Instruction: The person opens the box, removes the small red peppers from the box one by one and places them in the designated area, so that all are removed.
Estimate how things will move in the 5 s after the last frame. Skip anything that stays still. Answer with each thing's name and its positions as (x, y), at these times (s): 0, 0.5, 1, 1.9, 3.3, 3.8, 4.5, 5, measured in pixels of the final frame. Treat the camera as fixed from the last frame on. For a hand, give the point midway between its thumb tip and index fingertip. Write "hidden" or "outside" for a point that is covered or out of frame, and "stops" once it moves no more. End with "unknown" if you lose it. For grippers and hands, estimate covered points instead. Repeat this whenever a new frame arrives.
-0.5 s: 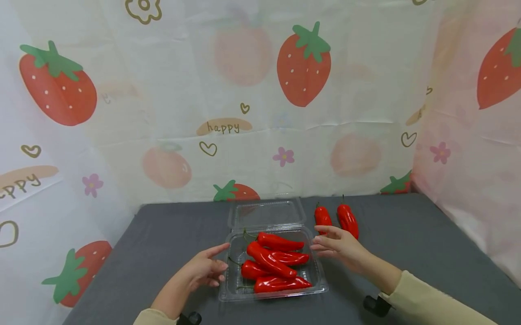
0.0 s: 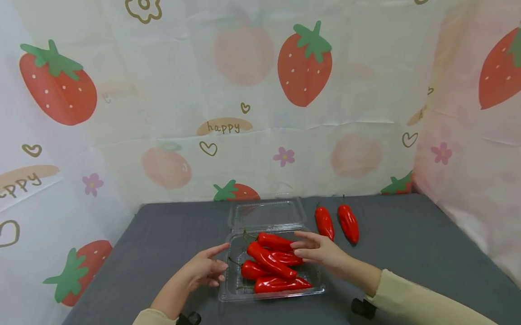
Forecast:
red pepper: (269, 260) (269, 260) (268, 258) (269, 253) (307, 233) (322, 228) (341, 223) (349, 217)
right hand: (289, 235) (274, 245) (269, 250) (273, 244) (305, 222) (318, 218) (336, 214) (345, 207)

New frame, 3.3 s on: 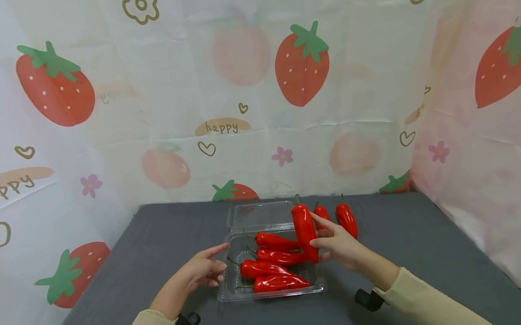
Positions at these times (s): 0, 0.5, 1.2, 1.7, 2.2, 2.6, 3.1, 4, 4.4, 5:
red pepper: (305, 232) (320, 227) (339, 222) (347, 216) (356, 213) (362, 212) (365, 212) (369, 216) (370, 218) (371, 222)
right hand: (303, 221) (317, 217) (334, 213) (343, 206) (351, 203) (356, 203) (359, 204) (363, 209) (364, 210) (365, 213)

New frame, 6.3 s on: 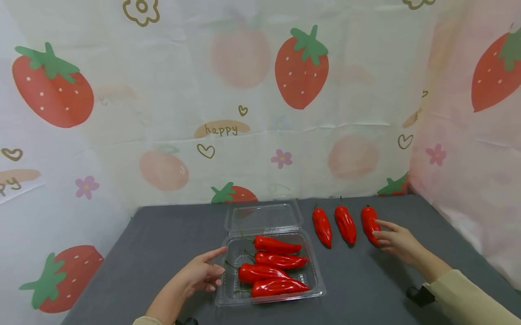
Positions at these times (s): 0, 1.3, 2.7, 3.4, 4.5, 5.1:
right hand: (363, 223) (333, 226) (288, 260) (275, 270) (270, 280) (271, 277)

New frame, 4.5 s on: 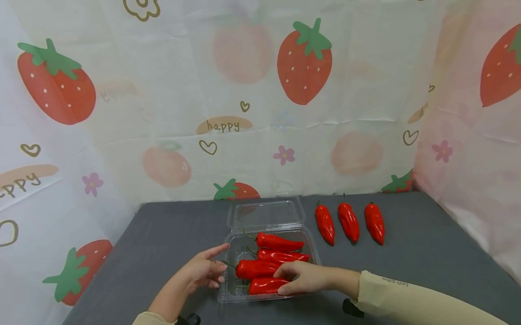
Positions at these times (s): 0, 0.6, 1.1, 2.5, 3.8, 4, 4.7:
red pepper: (275, 286) (275, 284) (279, 269) (314, 239) (341, 227) (347, 225) (363, 217)
right hand: (272, 277) (273, 274) (278, 263) (308, 232) (333, 215) (338, 214) (354, 205)

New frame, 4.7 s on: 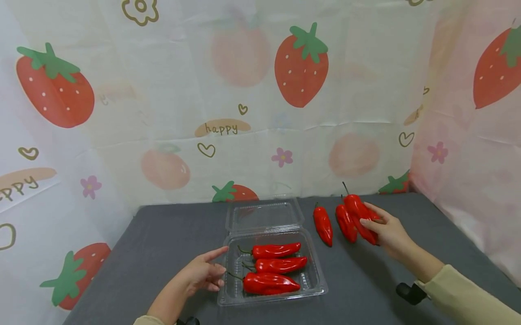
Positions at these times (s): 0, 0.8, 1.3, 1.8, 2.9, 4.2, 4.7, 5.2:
red pepper: (361, 218) (371, 216) (378, 214) (387, 216) (398, 220) (397, 226) stops
right hand: (351, 206) (362, 204) (368, 204) (377, 207) (388, 210) (394, 215) (391, 212) (372, 212)

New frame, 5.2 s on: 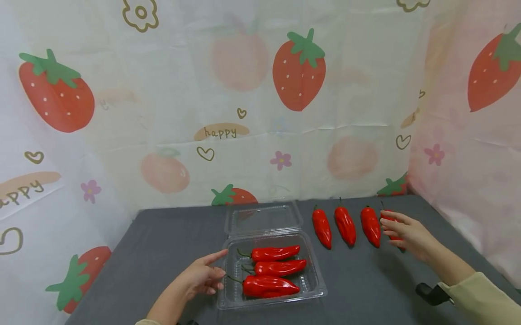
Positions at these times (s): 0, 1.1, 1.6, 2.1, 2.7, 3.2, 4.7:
right hand: (370, 214) (339, 220) (323, 233) (308, 243) (289, 256) (277, 265) (267, 279)

